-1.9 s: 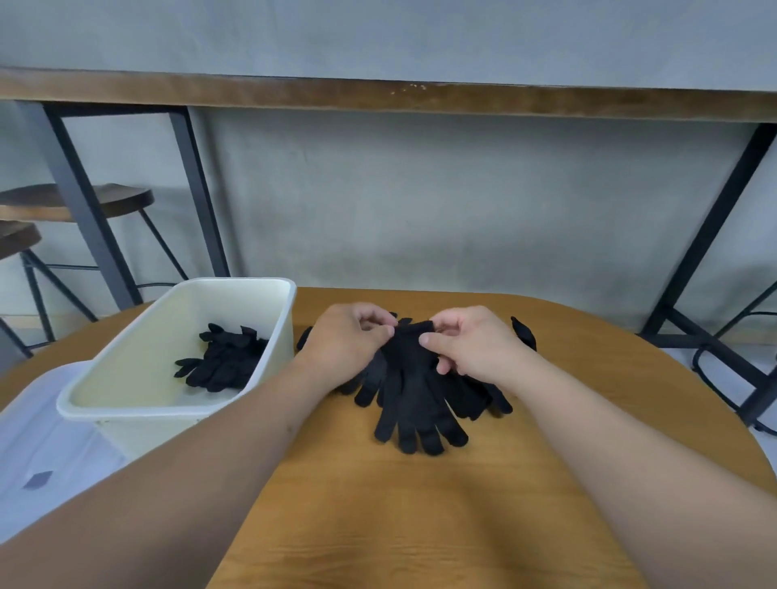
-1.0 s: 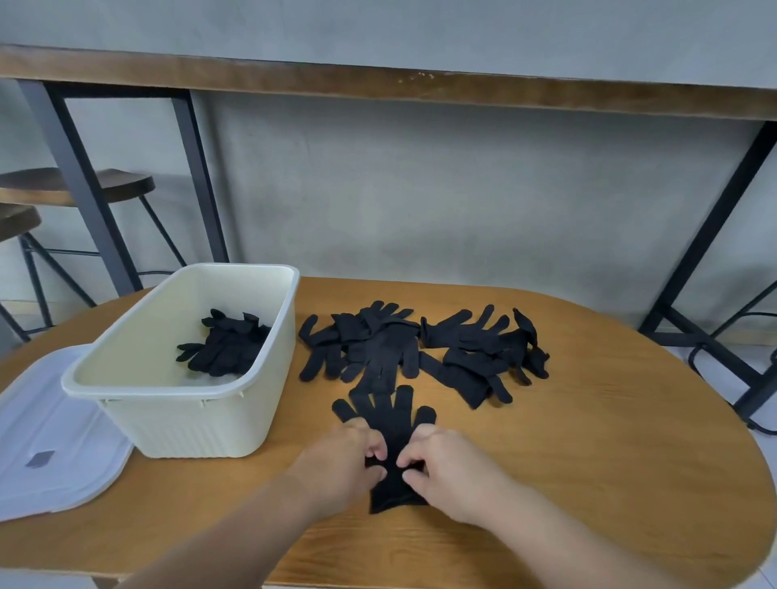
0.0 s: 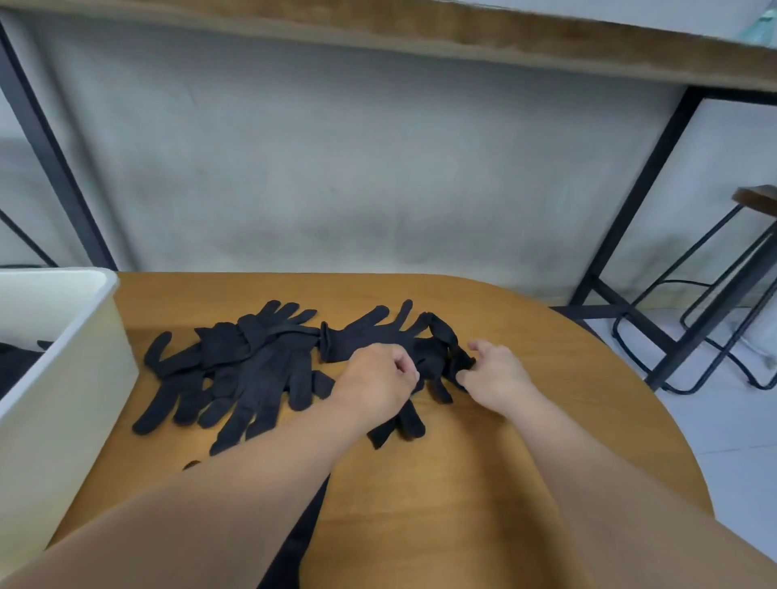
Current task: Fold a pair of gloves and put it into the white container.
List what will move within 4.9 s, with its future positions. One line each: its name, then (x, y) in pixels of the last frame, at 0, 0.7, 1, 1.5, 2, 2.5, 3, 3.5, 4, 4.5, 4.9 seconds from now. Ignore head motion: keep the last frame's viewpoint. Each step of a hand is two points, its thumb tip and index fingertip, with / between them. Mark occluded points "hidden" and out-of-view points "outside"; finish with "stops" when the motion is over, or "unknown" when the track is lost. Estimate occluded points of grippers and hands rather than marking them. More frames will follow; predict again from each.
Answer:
black knit glove: (450, 352) (489, 378) (439, 352) (175, 444) outside outside outside outside outside outside outside
left hand: (409, 367)/(417, 378) (480, 340)/(465, 334) (432, 286)/(439, 288) (258, 272)/(267, 277) (189, 285)/(205, 287) (198, 357)/(212, 344) (217, 436)/(219, 427) (237, 353)/(239, 324) (205, 336)/(198, 359) (224, 394)/(227, 337) (190, 355)/(198, 362)
right hand: (461, 371)/(468, 344) (469, 304)/(462, 313) (444, 264)/(438, 273) (286, 272)/(291, 282) (201, 295)/(251, 332) (223, 364)/(252, 376) (241, 430)/(233, 429) (210, 346)/(214, 362) (250, 322)/(218, 326) (229, 331)/(208, 325) (235, 362)/(221, 367)

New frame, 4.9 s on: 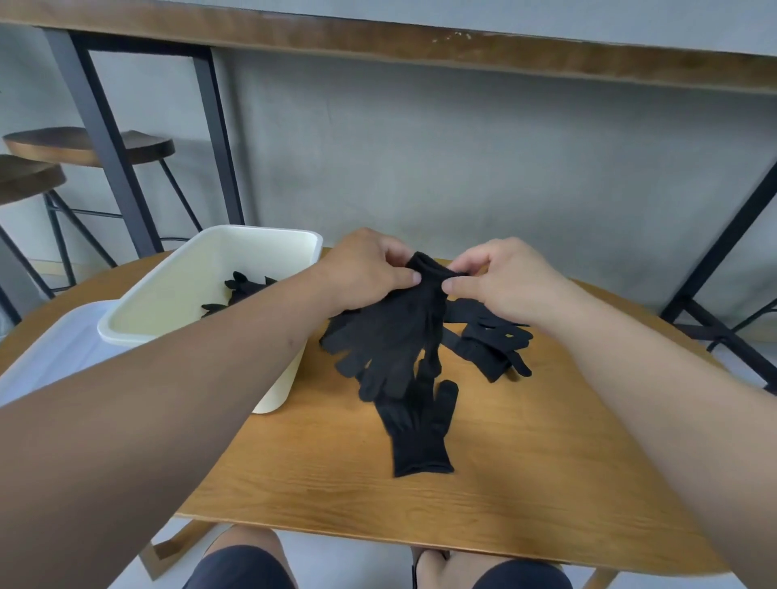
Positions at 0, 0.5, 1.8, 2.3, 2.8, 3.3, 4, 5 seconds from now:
black knit glove: (395, 328) (419, 383) (417, 406) (422, 408) (425, 406) (424, 410) (426, 419) (422, 409)
left hand: (419, 273)/(427, 276) (402, 377)/(422, 374) (421, 458)/(412, 426) (434, 452)/(427, 433) (432, 451)/(426, 430) (431, 455)/(418, 429) (431, 453)/(418, 424) (429, 472)/(430, 432)
right hand: (445, 280)/(442, 279) (439, 383)/(426, 381) (438, 452)/(421, 442) (451, 410)/(436, 413) (435, 354)/(435, 357) (417, 353)/(429, 341) (383, 358)/(375, 361) (437, 447)/(430, 442)

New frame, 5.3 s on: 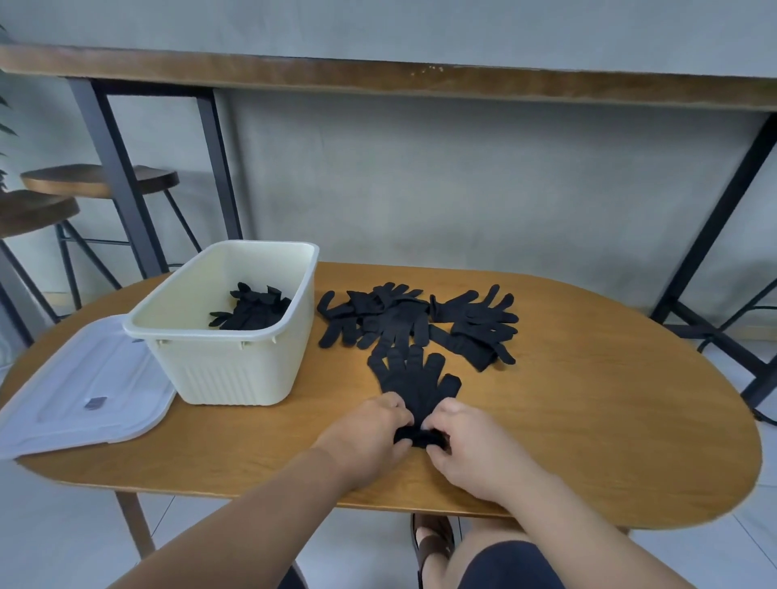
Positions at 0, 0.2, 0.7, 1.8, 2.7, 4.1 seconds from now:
black knit glove: (416, 398) (419, 396) (413, 409) (402, 406) (409, 407) (403, 394)
black knit glove: (416, 393) (419, 392) (413, 405) (403, 404) (409, 404) (403, 392)
left hand: (416, 432)/(421, 415) (424, 446)/(426, 424) (412, 425)/(417, 422) (390, 411)/(389, 401) (395, 399)/(394, 392) (397, 396)/(404, 380)
right hand: (422, 441)/(414, 424) (431, 429)/(421, 429) (432, 432)/(420, 433) (407, 405)/(424, 406) (417, 403)/(422, 405) (410, 396)/(399, 374)

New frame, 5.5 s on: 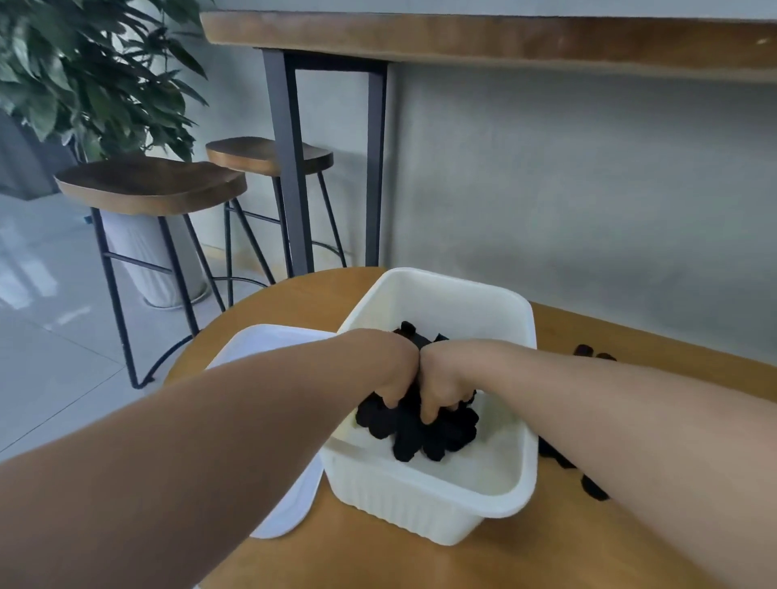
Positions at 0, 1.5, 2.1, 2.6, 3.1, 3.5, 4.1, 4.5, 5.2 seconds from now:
black knit glove: (415, 425) (422, 397) (422, 397) (422, 397) (422, 397) (422, 397) (422, 397) (422, 397) hidden
black knit glove: (415, 420) (425, 393) (425, 393) (425, 393) (425, 393) (425, 393) (425, 393) (425, 393) hidden
black knit glove: (583, 476) (583, 476) (653, 478) (689, 438) (740, 418) (668, 563) outside outside outside
black knit glove: (592, 355) (592, 355) (592, 355) (592, 355) (592, 355) (592, 355) (592, 355) (592, 355) (772, 429)
left hand: (392, 400)/(392, 392) outside/(768, 504) outside outside outside outside outside (753, 523)/(734, 549) (745, 415)/(751, 419)
right hand: (424, 422)/(434, 410) outside outside outside outside outside outside outside/(762, 527) outside/(761, 412)

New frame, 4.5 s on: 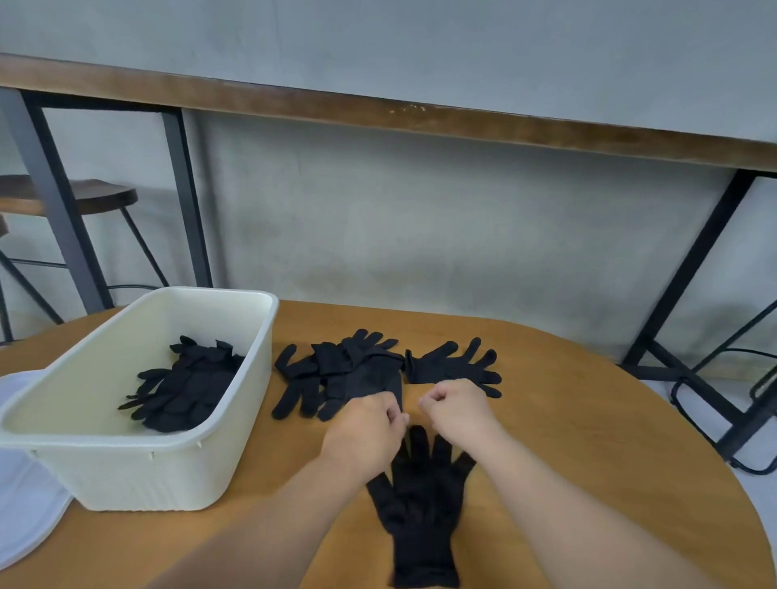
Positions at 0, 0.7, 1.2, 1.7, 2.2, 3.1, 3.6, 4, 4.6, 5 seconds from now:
black knit glove: (452, 368) (430, 345) (452, 358) (434, 379) (414, 375) (432, 372) (422, 472) (429, 502) (425, 518) (420, 520)
left hand: (405, 408)/(396, 428) (414, 344)/(419, 347) (443, 305)/(442, 313) (433, 317)/(436, 323) (435, 312)/(433, 304) (419, 368)/(432, 358) (420, 547)/(421, 494) (413, 534)/(421, 499) (391, 508)/(406, 474) (389, 530)/(407, 475)
right hand: (426, 397)/(419, 410) (431, 335)/(425, 341) (469, 300)/(456, 296) (449, 328)/(446, 334) (439, 344)/(426, 321) (448, 374)/(453, 375) (426, 500)/(408, 488) (438, 549)/(416, 534) (431, 557)/(429, 551) (415, 584)/(411, 540)

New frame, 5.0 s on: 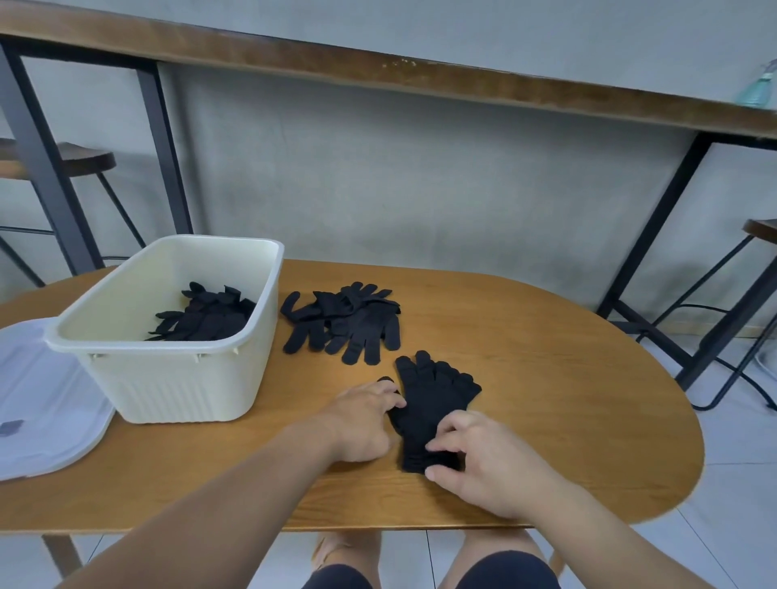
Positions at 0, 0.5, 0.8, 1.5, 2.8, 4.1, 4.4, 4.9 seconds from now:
left hand: (398, 430)/(410, 391) (435, 471)/(435, 433) (439, 474)/(437, 436) (436, 449)/(427, 441) (438, 474)/(439, 462) (430, 475)/(439, 461) stops
right hand: (425, 462)/(418, 436) (431, 447)/(421, 451) (431, 454)/(423, 460) (438, 353)/(430, 354) (428, 343)/(423, 343) (445, 407)/(438, 407) (445, 360)/(447, 357) (441, 362)/(437, 370)

